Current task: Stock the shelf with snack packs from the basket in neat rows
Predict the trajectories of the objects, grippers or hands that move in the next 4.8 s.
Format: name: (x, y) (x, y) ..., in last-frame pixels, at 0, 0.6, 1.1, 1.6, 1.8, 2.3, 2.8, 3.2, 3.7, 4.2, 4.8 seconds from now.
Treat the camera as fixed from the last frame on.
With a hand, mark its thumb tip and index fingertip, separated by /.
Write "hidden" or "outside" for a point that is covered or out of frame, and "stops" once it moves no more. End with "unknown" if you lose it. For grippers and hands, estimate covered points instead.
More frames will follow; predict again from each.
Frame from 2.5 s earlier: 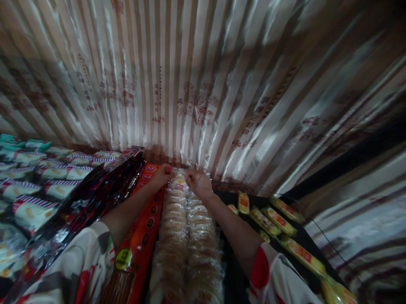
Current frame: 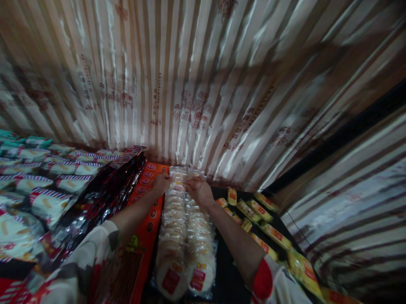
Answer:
left hand: (173, 179)/(172, 182) (172, 179)/(171, 182) (171, 178)/(171, 183) (171, 183)/(169, 187) (170, 183)/(170, 187) (170, 183)/(170, 187) (170, 182)/(170, 187) (172, 187)/(168, 191) stops
right hand: (186, 185)/(184, 186) (185, 186)/(185, 186) (187, 184)/(185, 184) (189, 184)/(186, 183) (190, 185)/(186, 182) (184, 195)/(185, 194) (188, 190)/(186, 192) (188, 188)/(187, 190) (184, 198)/(186, 198) (185, 196)/(185, 198) (188, 193)/(188, 196)

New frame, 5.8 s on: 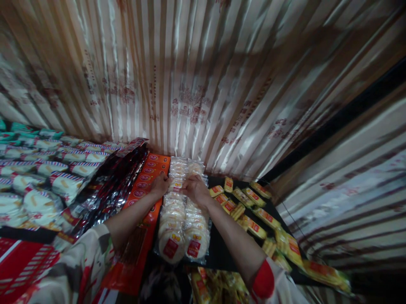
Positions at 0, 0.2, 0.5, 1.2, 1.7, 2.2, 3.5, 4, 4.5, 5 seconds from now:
clear pack of round rice crackers: (176, 187) (176, 186) (175, 186) (176, 193) (176, 192) (175, 196) (174, 198) (174, 201) stops
left hand: (171, 178)/(168, 184) (170, 178)/(168, 184) (168, 176)/(167, 184) (172, 185)/(168, 189) (172, 185)/(168, 189) (174, 192)/(169, 191) (172, 196)/(169, 194) (171, 197)/(170, 194) stops
right hand: (179, 189)/(183, 191) (182, 187)/(183, 189) (185, 185)/(184, 187) (180, 194)/(182, 195) (179, 193)/(181, 195) (183, 190)/(183, 192) (182, 201)/(182, 203) (182, 195)/(181, 196) (185, 203)/(184, 204) (184, 207)/(184, 207)

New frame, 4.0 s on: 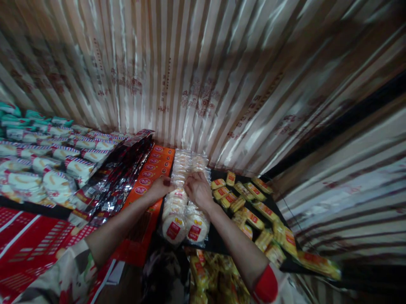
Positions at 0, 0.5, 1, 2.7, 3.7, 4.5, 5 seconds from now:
right hand: (186, 184)/(185, 185) (188, 192)/(187, 193) (188, 196)/(188, 195) (187, 193)/(183, 193) (189, 191)/(182, 187) (189, 191)/(188, 187) (183, 204)/(182, 204)

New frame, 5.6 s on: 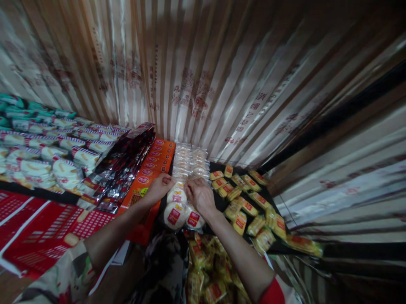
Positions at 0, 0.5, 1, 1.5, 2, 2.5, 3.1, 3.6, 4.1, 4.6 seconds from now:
clear pack of round rice crackers: (174, 215) (174, 215) (175, 211) (175, 207) (173, 206) (173, 206) (175, 205) (173, 209) stops
left hand: (174, 183)/(172, 180) (174, 186)/(172, 185) (173, 185)/(171, 185) (177, 206)/(180, 202) (176, 208)/(179, 204) (177, 207)/(178, 203) (179, 213)/(182, 208) (193, 167)/(196, 167) (193, 147)/(195, 148) (195, 145)/(195, 147)
right hand: (187, 186)/(185, 189) (183, 203)/(185, 200) (183, 194)/(181, 197) (182, 190)/(178, 191) (208, 218)/(223, 205) (198, 221)/(208, 205) (203, 220)/(211, 203) (225, 172)/(220, 167) (212, 150)/(208, 149) (208, 151)/(206, 152)

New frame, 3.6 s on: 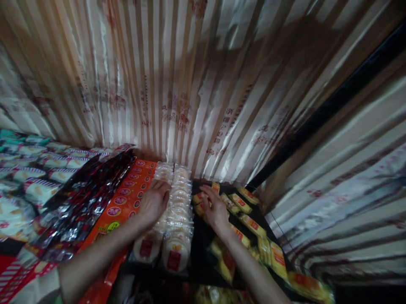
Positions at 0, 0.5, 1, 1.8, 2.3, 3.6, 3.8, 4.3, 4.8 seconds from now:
left hand: (167, 191)/(172, 191) (175, 166)/(177, 167) (177, 164)/(178, 165) (179, 166)/(180, 167) (179, 167)/(180, 167) (178, 170)/(178, 172) stops
right hand: (204, 195)/(200, 189) (195, 168)/(192, 167) (191, 168)/(190, 169) (190, 170)/(189, 172) (192, 169)/(191, 171) (190, 172)/(190, 173) (192, 171)/(193, 176) (190, 179)/(189, 181) (190, 177)/(190, 179)

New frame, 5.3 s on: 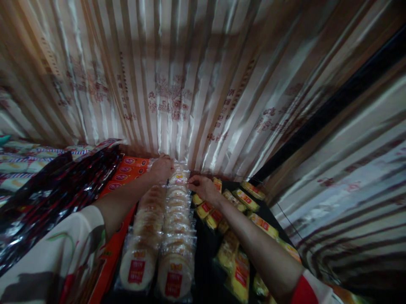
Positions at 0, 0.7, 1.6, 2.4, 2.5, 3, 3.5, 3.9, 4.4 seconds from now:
clear pack of round rice crackers: hidden hidden (178, 191) (178, 192) (178, 192) (179, 194) (177, 197) (177, 197) (178, 200)
left hand: (173, 168)/(171, 171) (176, 175)/(174, 176) (174, 173)/(172, 176) (178, 183)/(175, 183) (177, 182)/(175, 183) (179, 190)/(177, 184) (177, 189)/(176, 185) (178, 189)/(175, 186) (178, 194)/(175, 188)
right hand: (187, 185)/(188, 185) (190, 179)/(188, 181) (191, 184)/(189, 185) (187, 194)/(188, 196) (188, 192)/(189, 195) (191, 188)/(191, 191) (187, 196)/(190, 200) (187, 195)/(188, 200) (190, 192)/(191, 195)

